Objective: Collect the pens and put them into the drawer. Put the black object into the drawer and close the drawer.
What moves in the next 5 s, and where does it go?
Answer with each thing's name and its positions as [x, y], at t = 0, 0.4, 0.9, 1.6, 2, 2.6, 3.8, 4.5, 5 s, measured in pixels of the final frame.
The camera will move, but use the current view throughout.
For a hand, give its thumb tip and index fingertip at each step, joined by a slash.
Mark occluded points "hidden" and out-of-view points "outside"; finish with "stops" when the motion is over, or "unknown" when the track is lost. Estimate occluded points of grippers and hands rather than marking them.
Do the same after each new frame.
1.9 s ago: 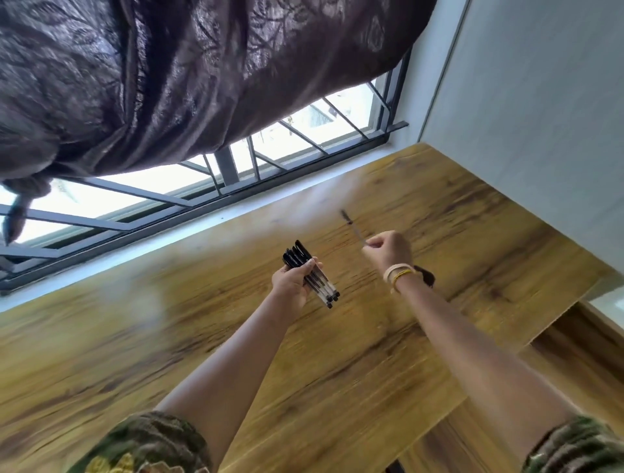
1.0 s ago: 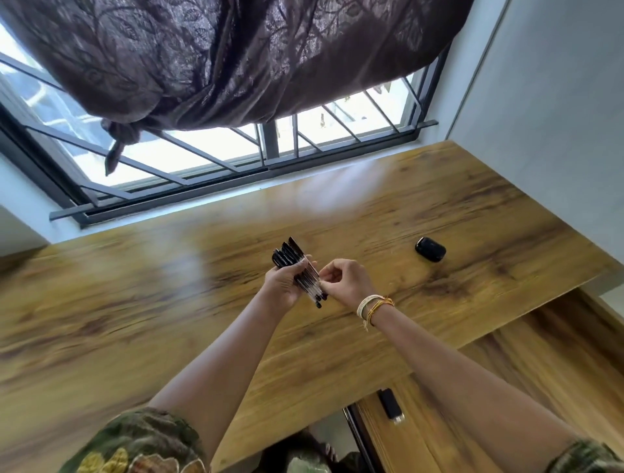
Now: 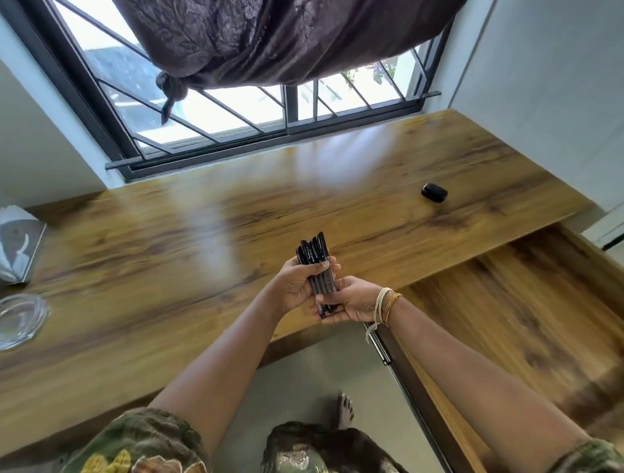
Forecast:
bunch of black pens: [319, 274] [348, 296] [431, 337] [435, 371] [432, 370] stops
small black case: [434, 192] [434, 192] [434, 192] [434, 192] [434, 192] [434, 192] [434, 192] [434, 192] [407, 189]
left hand: [330, 267]/[333, 262] [335, 256]/[365, 272] [415, 307]/[430, 312] [412, 352]/[390, 352] [413, 354]/[393, 356] [415, 355]/[390, 354] [314, 277]/[301, 263] [329, 235]/[303, 210] [331, 235]/[303, 209]
right hand: [317, 301]/[313, 303] [357, 328]/[351, 331] [452, 370]/[444, 373] [452, 401]/[453, 404] [447, 404]/[451, 401] [461, 395]/[465, 390] [353, 255]/[354, 253] [383, 197]/[404, 186] [397, 190]/[411, 188]

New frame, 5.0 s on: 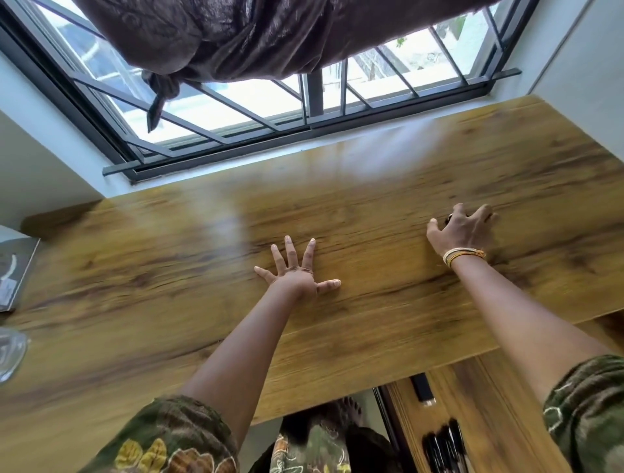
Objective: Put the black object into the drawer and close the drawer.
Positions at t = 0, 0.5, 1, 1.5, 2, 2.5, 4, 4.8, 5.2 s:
small black case: [452, 220] [412, 246] [386, 321] [426, 394] [508, 468] outside outside stops
left hand: [340, 283]/[311, 241] [334, 290]/[311, 257] [328, 372]/[315, 331] [346, 428]/[320, 372] outside/[396, 441] outside outside outside outside
right hand: [437, 222]/[458, 220] [396, 253]/[412, 239] [384, 321]/[388, 301] [419, 385]/[422, 373] outside/[508, 451] outside outside outside outside

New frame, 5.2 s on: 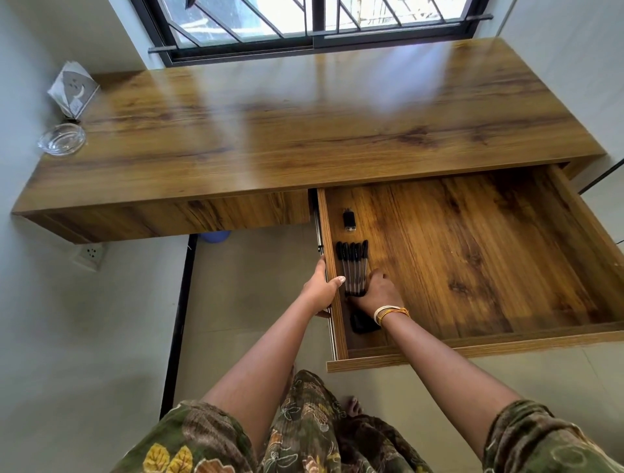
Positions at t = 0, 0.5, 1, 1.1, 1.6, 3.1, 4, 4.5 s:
wooden drawer: [468, 261] [468, 261] [468, 261] [468, 261] [468, 261] [461, 257] [432, 204] [440, 195]
left hand: [342, 276]/[320, 255] [341, 276]/[320, 255] [341, 276]/[319, 257] [340, 276]/[319, 259] [336, 290]/[322, 267] [389, 352]/[379, 351] [370, 214]/[359, 218] [362, 165]/[356, 177]
right hand: [348, 298]/[371, 278] [354, 301]/[370, 279] [359, 300]/[374, 282] [363, 296]/[381, 283] [385, 315]/[406, 307] [465, 342]/[456, 337] [417, 207]/[415, 215] [406, 162]/[411, 176]

